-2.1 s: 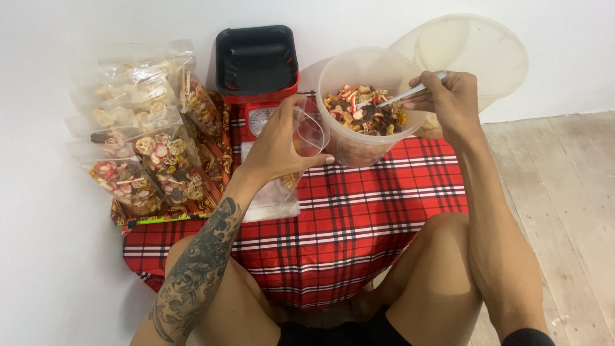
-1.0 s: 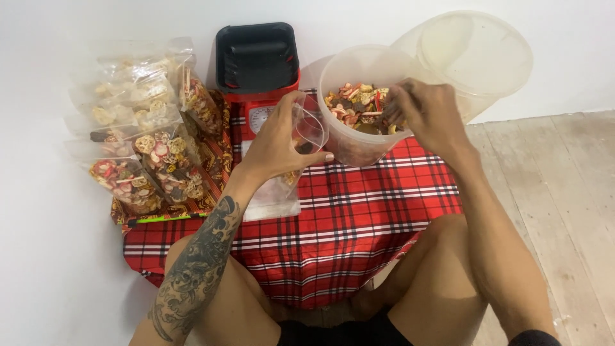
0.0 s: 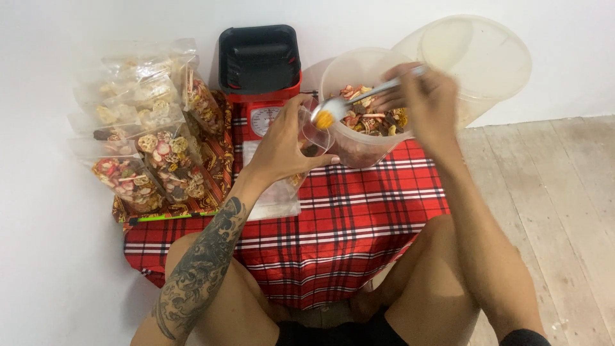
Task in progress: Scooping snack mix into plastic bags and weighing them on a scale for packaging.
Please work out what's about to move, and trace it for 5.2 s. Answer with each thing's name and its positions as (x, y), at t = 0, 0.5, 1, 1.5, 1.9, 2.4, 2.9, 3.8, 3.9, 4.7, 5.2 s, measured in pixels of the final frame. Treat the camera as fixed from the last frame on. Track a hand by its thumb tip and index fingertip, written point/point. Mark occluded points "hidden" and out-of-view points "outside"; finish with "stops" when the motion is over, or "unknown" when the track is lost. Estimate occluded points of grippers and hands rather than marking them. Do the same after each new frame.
metal spoon: (369, 94) (313, 135) (314, 134) (322, 124) (400, 93) (403, 105) stops
clear zip bag with a little snack mix: (309, 142) (313, 146) (313, 147) (314, 147) (314, 141) (304, 110) (331, 73) (306, 80) (303, 83) (310, 71) (287, 99)
left hand: (337, 163)/(312, 96) (335, 168)/(312, 109) (329, 170)/(315, 111) (328, 169)/(316, 114) (336, 156)/(306, 99) (333, 107)/(281, 70) (290, 124)/(292, 121) (286, 126)/(286, 127) (298, 128)/(297, 129) (282, 123)/(284, 117) (322, 122)/(288, 78)
right hand: (399, 70)/(386, 77) (326, 136)/(321, 137) (316, 138)/(313, 146) (335, 126)/(333, 118) (419, 70)/(415, 75) (335, 158)/(342, 136) (348, 107)/(349, 106) (343, 119)/(341, 117) (335, 123)/(334, 121) (338, 127)/(336, 125) (302, 183)/(298, 131)

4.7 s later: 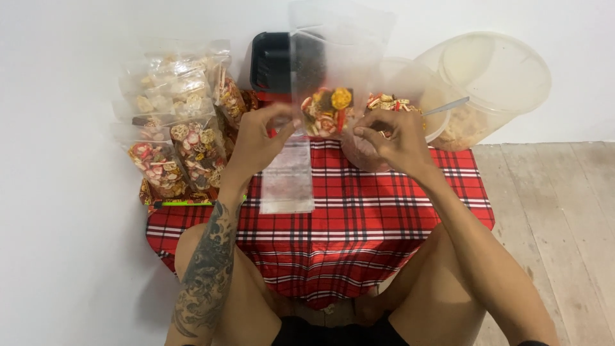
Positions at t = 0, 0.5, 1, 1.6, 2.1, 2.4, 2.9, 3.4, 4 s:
clear zip bag with a little snack mix: (334, 75) (311, 101) (307, 103) (341, 134) (356, 116) (355, 104) (347, 113) (345, 123) (349, 143)
left hand: (304, 123)/(306, 118) (343, 125)/(313, 80) (340, 118)/(307, 76) (366, 169)/(336, 91) (349, 177)/(324, 85) (308, 127)/(312, 135) (291, 138)/(294, 142) (290, 141)/(292, 143) (318, 193)/(307, 129)
right hand: (358, 131)/(356, 129) (318, 183)/(319, 132) (327, 183)/(324, 137) (361, 112)/(353, 118) (393, 95)/(386, 91) (413, 86)/(402, 81) (404, 93)/(396, 92) (393, 101)/(385, 98) (378, 112)/(363, 113)

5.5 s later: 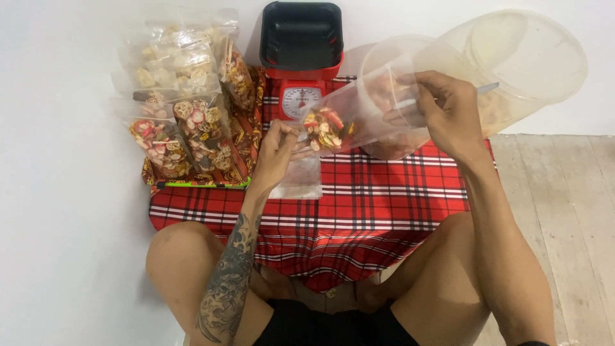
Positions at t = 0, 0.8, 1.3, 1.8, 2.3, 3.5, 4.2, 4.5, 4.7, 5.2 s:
metal spoon: (483, 88) (483, 88) (483, 88) (483, 88) (483, 88) (483, 88) (483, 88) (483, 88) (441, 104) (464, 88)
clear zip bag with a little snack mix: (356, 111) (341, 112) (356, 105) (360, 109) (357, 110) (317, 107) (315, 102) (327, 95) (338, 102) (338, 119)
left hand: (294, 133)/(296, 132) (334, 128)/(327, 121) (343, 131)/(342, 123) (347, 128)/(346, 118) (351, 138)/(351, 124) (355, 114)/(314, 53) (358, 115)/(320, 52) (364, 122)/(336, 47) (358, 136)/(348, 62) (351, 146)/(345, 83)
right hand: (415, 92)/(394, 77) (363, 140)/(373, 68) (352, 145)/(352, 128) (359, 130)/(362, 120) (358, 134)/(361, 127) (321, 173)/(322, 144) (319, 178)/(320, 123) (362, 125)/(349, 108) (437, 88)/(444, 65) (436, 85)/(438, 84)

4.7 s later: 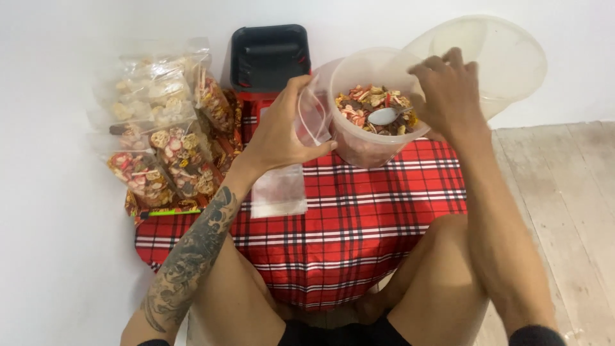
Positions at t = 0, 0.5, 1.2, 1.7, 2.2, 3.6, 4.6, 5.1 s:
metal spoon: (404, 110) (413, 96) (415, 96) (413, 95) (419, 92) (427, 70) (404, 85) (419, 82)
clear zip bag with a little snack mix: (311, 115) (314, 131) (314, 137) (317, 139) (316, 138) (316, 141) (318, 140) (314, 135)
left hand: (334, 146)/(316, 78) (330, 156)/(317, 96) (328, 162)/(318, 101) (327, 168)/(321, 106) (326, 164)/(317, 102) (341, 164)/(314, 96) (338, 158)/(321, 100) (329, 157)/(313, 98)
right hand: (407, 92)/(411, 70) (404, 89)/(406, 88) (412, 93)/(411, 96) (407, 90)/(418, 101) (416, 86)/(417, 88) (447, 54)/(439, 54) (428, 67)/(422, 70) (436, 64)/(425, 80)

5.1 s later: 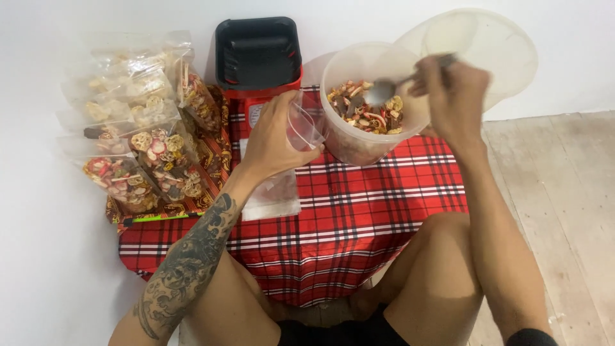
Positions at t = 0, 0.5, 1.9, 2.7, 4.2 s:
metal spoon: (408, 78) (387, 95) (381, 94) (398, 80) (403, 86)
right hand: (424, 59)/(413, 75) (401, 81)/(393, 88) (383, 82)/(375, 93) (416, 64)/(406, 67) (428, 68)/(417, 76)

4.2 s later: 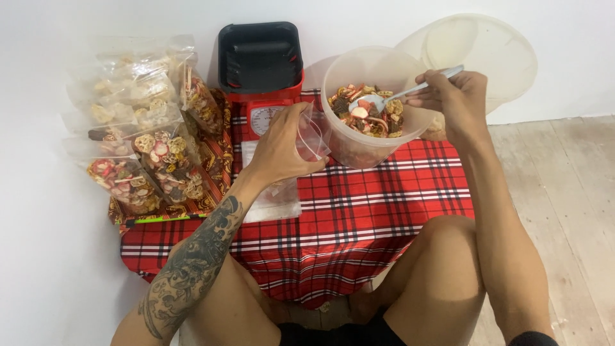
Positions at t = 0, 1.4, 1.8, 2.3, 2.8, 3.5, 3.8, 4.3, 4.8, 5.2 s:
metal spoon: (407, 91) (390, 98) (400, 88) (384, 85) (394, 105) (402, 89) (335, 118) (384, 108) (394, 98) (404, 89)
right hand: (431, 74)/(421, 81) (409, 80)/(400, 89) (423, 69)/(413, 76) (409, 64)/(395, 71) (396, 93)/(387, 105) (426, 69)/(415, 78) (337, 106)/(338, 124) (388, 96)/(391, 114) (410, 83)/(400, 91) (424, 72)/(413, 81)

